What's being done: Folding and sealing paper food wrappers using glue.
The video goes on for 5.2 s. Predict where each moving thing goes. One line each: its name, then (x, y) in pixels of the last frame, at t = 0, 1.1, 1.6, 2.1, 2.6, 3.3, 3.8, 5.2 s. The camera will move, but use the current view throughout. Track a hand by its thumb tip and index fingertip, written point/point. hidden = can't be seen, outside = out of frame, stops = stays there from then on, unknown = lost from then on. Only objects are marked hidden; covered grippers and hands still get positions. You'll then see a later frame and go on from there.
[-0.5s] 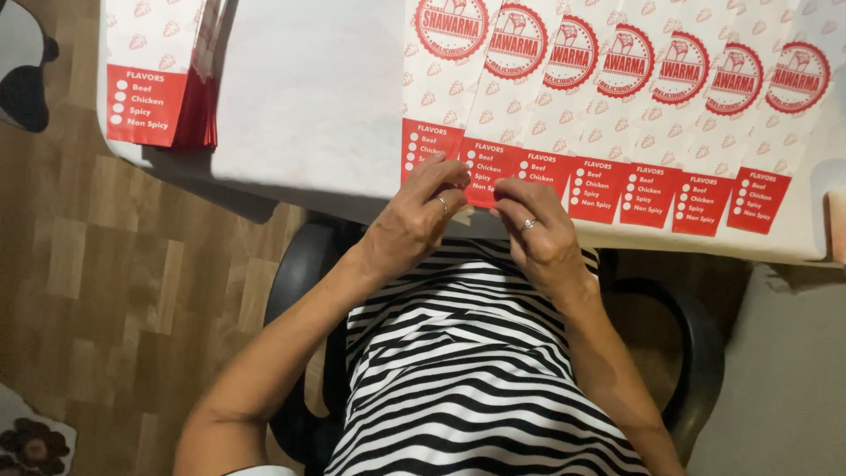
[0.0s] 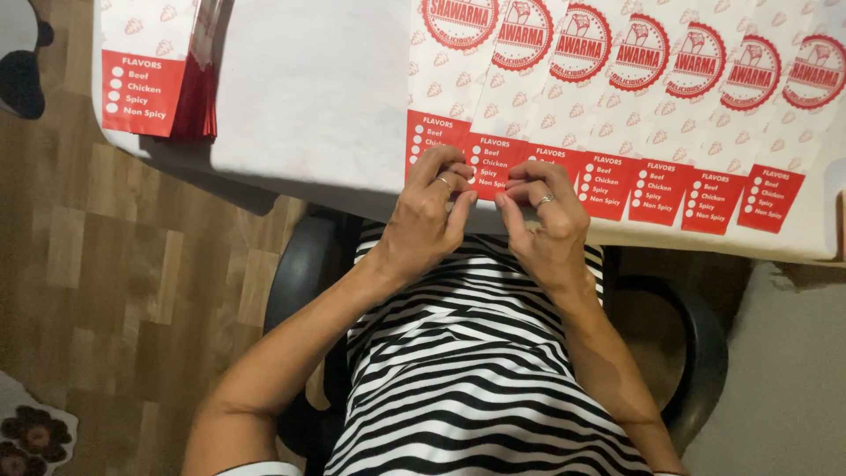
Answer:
left hand: (475, 188)/(464, 193) (474, 184)/(474, 183) (414, 189)/(420, 171) (416, 189)/(411, 187) (414, 184)/(404, 191) (411, 181)/(400, 173) (421, 172)/(401, 161) (398, 162)/(385, 146)
right hand: (501, 187)/(510, 195) (506, 194)/(505, 186) (445, 196)/(449, 181) (448, 190)/(446, 194) (443, 187)/(449, 195) (439, 188)/(439, 185) (443, 185)/(445, 176) (482, 192)/(483, 190)

